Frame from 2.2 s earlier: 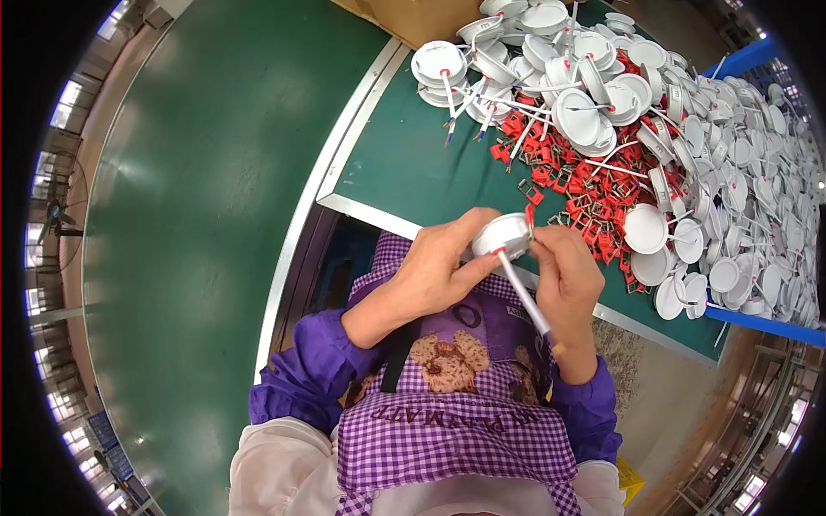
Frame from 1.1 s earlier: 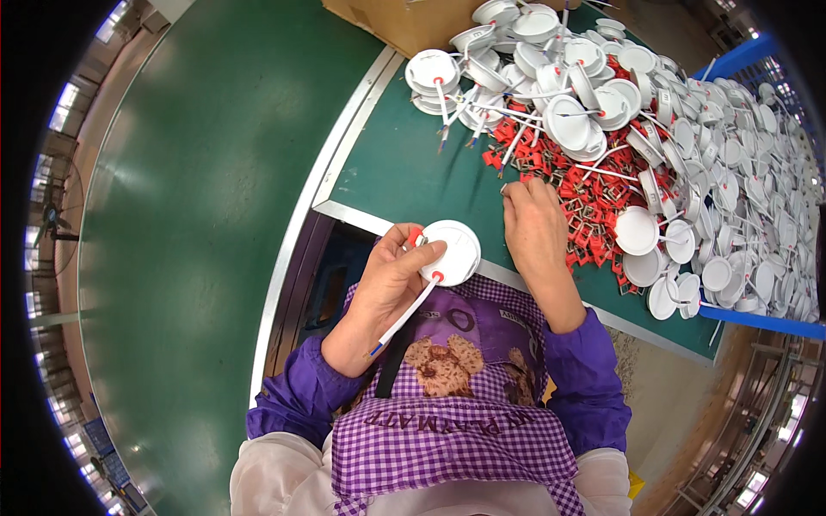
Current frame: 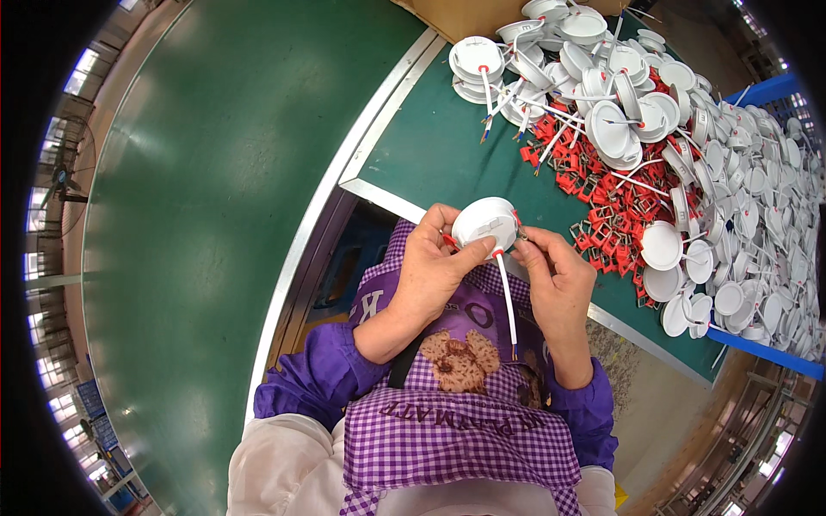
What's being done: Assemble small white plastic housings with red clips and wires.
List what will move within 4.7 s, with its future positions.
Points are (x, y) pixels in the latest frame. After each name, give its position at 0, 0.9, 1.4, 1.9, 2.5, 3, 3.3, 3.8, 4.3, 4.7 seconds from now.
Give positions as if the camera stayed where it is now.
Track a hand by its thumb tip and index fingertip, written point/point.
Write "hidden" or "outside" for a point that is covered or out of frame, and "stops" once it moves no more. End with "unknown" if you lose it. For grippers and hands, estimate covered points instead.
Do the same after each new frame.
white round housing with wire: (485, 227) (490, 244) (465, 107) hidden hidden hidden hidden hidden hidden hidden
white round housing with wire: (475, 59) (475, 59) (475, 59) (483, 60) (443, 99) (480, 221) (498, 237) (510, 245) (517, 243) (522, 247)
red spring clip: (519, 226) (528, 234) (513, 89) hidden hidden hidden hidden hidden hidden hidden
red spring clip: hidden hidden hidden hidden (558, 208) (543, 213) (536, 220) (532, 232) (535, 231) (543, 237)
left hand: (489, 239)/(474, 222) (491, 266)/(491, 234) (468, 105)/(466, 88) (485, 74)/(489, 35) (459, 106)/(435, 67) (476, 214)/(476, 201) (509, 246)/(503, 219) (518, 260)/(514, 228) (522, 256)/(520, 226) (524, 259)/(528, 230)
right hand: (522, 244)/(522, 230) (523, 252)/(537, 220) (576, 250)/(591, 233) (572, 237)/(582, 229) (566, 221)/(565, 209) (551, 211)/(547, 196) (541, 234)/(542, 219) (547, 246)/(549, 231) (544, 256)/(544, 242) (544, 261)/(547, 249)

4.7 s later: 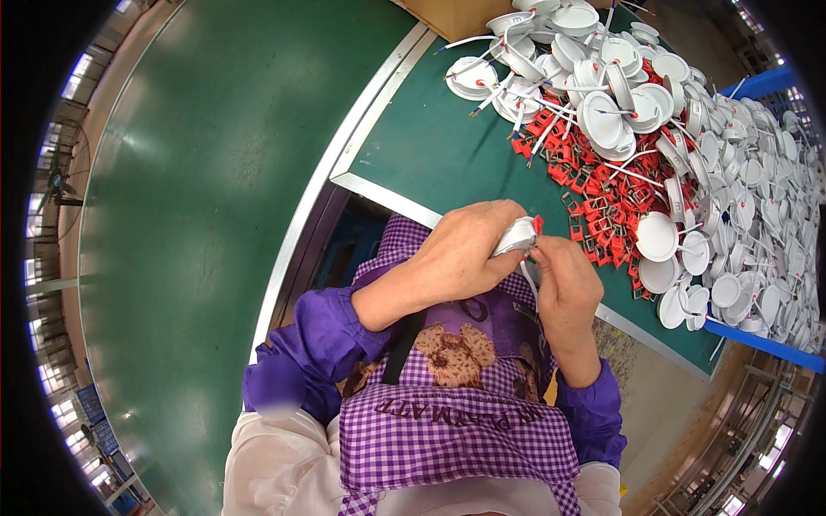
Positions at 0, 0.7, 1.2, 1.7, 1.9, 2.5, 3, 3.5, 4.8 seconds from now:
white round housing with wire: (515, 237) (498, 265) (470, 242) hidden hidden hidden hidden hidden (492, 185)
red spring clip: (537, 227) (527, 249) (498, 221) hidden hidden hidden hidden hidden (455, 197)
left hand: (518, 250)/(521, 220) (508, 280)/(514, 256) (486, 251)/(489, 228) outside (514, 27)/(510, 21) outside outside outside (496, 208)/(485, 169)
right hand: (538, 252)/(541, 239) (523, 268)/(536, 238) (569, 232)/(575, 224) (557, 232)/(568, 229) (558, 235)/(569, 232) (514, 202)/(523, 200) (459, 198)/(469, 194) (454, 200)/(459, 191) (536, 209)/(537, 198)

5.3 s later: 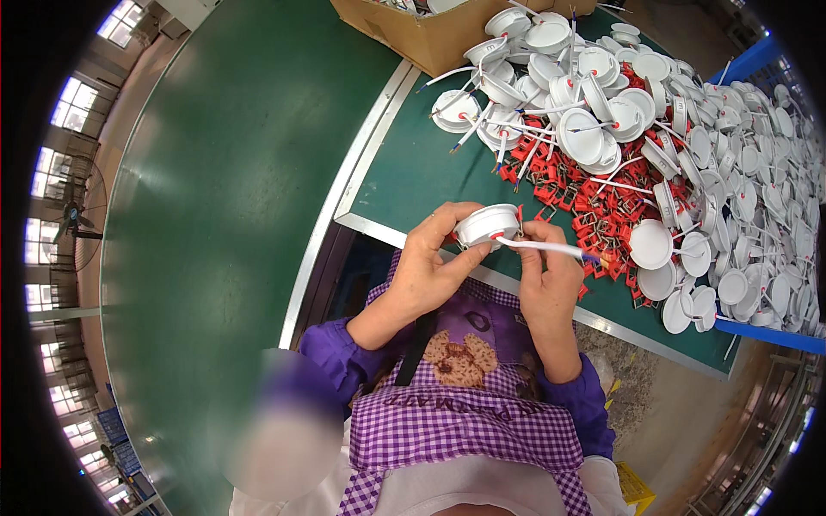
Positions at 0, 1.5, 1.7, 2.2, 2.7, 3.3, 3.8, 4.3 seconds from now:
white round housing with wire: (454, 111) (458, 109) (452, 119) (457, 225) (493, 242) (504, 243) (507, 242) (503, 248)
red spring clip: hidden (533, 217) (526, 230) (508, 221) (518, 231) (530, 228) (531, 230) (527, 235)
left hand: (484, 245)/(483, 211) (461, 128)/(445, 88) (460, 138)/(438, 102) (473, 257)/(456, 202) (492, 269)/(492, 210) (500, 271)/(509, 223) (502, 266)/(512, 220) (497, 272)/(509, 231)
right hand: (523, 240)/(527, 227) (539, 231)/(545, 225) (529, 242)/(536, 235) (515, 231)/(517, 226) (524, 250)/(524, 240) (533, 251)/(535, 237) stops

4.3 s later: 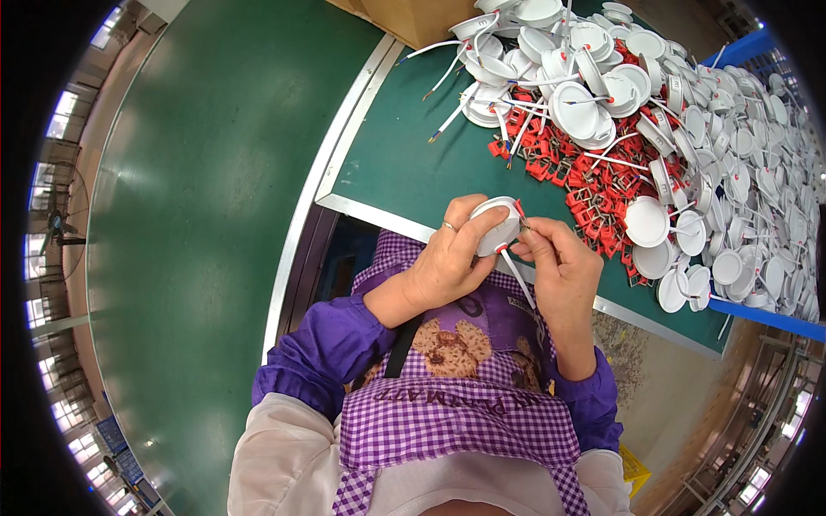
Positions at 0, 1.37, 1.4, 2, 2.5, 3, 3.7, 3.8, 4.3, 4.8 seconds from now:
white round housing with wire: (496, 226) (457, 236) (459, 234) (482, 231) (485, 224) (470, 223) (483, 231) (484, 233) (477, 261) (475, 53)
red spring clip: (520, 212) (459, 202) (459, 204) (445, 236) (450, 236) (436, 237) (453, 249) (451, 251) (443, 267) hidden
red spring clip: hidden (551, 242) (549, 233) (541, 219) (521, 229) (501, 247) (512, 223) (515, 224) (513, 250) hidden
left hand: (489, 250)/(503, 208) (441, 212)/(445, 194) (443, 213)/(447, 194) (480, 231)/(470, 214) (495, 234)/(477, 221) (481, 238)/(460, 222) (491, 249)/(482, 225) (491, 251)/(486, 225) (480, 282)/(476, 254) (478, 67)/(475, 51)
right hand: (532, 229)/(528, 220) (567, 257)/(563, 237) (565, 251)/(561, 231) (555, 217)/(551, 200) (524, 228)/(524, 212) (511, 251)/(508, 246) (516, 243)/(518, 232) (516, 244)/(518, 233) (506, 271)/(516, 232) (545, 242)/(557, 226)

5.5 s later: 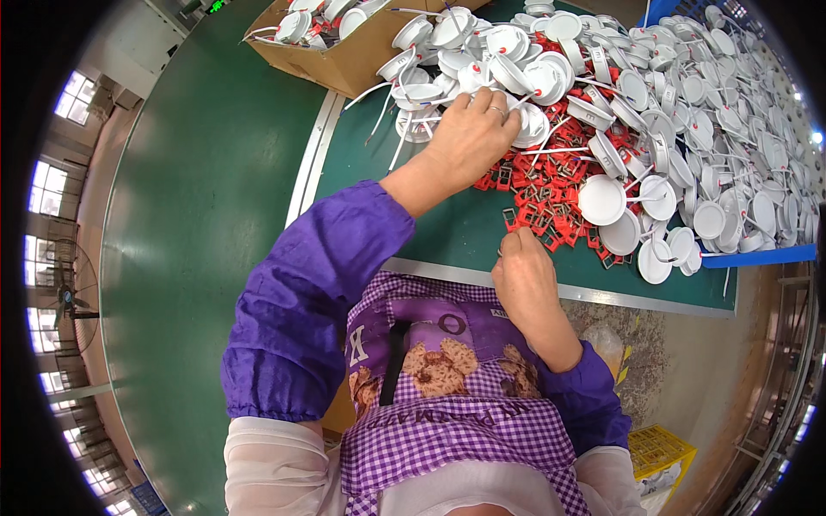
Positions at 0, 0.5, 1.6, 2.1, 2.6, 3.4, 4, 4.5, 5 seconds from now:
white round housing with wire: hidden (465, 113) (463, 234) (467, 240) (470, 243) (471, 244) (437, 250) (448, 268) (451, 262)
red spring clip: hidden hidden hidden hidden hidden hidden hidden (517, 204) (482, 246)
left hand: (495, 131)/(513, 111) (463, 126)/(452, 102) (460, 231)/(454, 222) (473, 248)/(465, 231) (477, 257)/(473, 235) (464, 278)/(461, 241) (441, 262)/(435, 235) (444, 262)/(452, 244) (465, 271)/(459, 250)
right hand: (505, 258)/(508, 248) (509, 244)/(517, 237) (527, 231)/(528, 222) (513, 246)/(511, 235) (506, 252)/(505, 242) (497, 259)/(499, 240) (517, 228)/(522, 210) (518, 229)/(522, 205) (486, 253)/(492, 244)

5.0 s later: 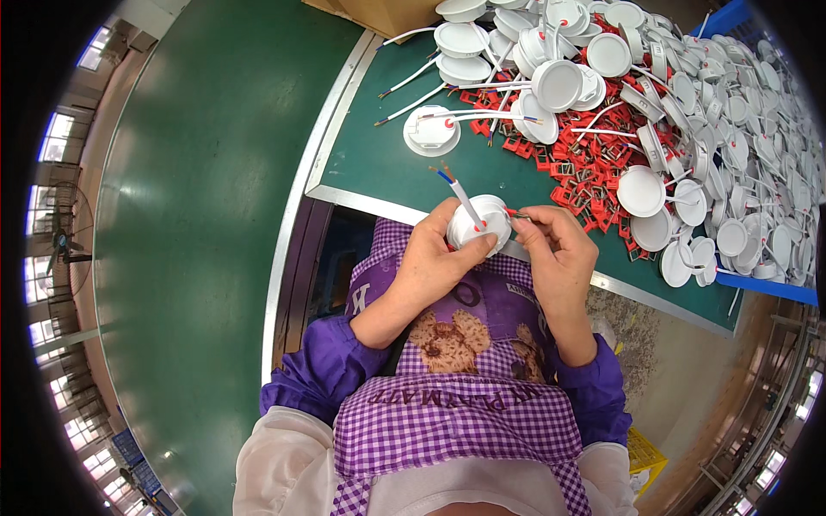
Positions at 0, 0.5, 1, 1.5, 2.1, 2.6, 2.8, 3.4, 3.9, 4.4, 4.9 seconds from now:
white round housing with wire: (431, 130) (431, 130) (431, 130) (431, 130) (431, 130) (431, 130) (432, 131) (456, 203) (494, 227) (505, 223) (508, 229)
red spring clip: hidden hidden hidden hidden (564, 202) (560, 204) (555, 207) (513, 205) (547, 197) (525, 212) (535, 217)
left hand: (494, 238)/(489, 215) (498, 239)/(492, 217) (498, 243)/(495, 217) (500, 259)/(502, 221) (491, 230)/(488, 200) (469, 80)/(452, 34) (440, 153)/(428, 102) (478, 228)/(454, 170) (507, 237)/(499, 212) (514, 234)/(509, 212) (509, 246)/(515, 216)
right hand: (519, 223)/(526, 214) (520, 232)/(520, 219) (522, 232)/(525, 222) (521, 244)/(535, 204) (571, 221)/(586, 199) (571, 214)/(579, 205) (565, 209)/(572, 201) (521, 218)/(522, 201) (553, 209)/(557, 201) (537, 240)/(536, 222) (535, 241)/(544, 221)

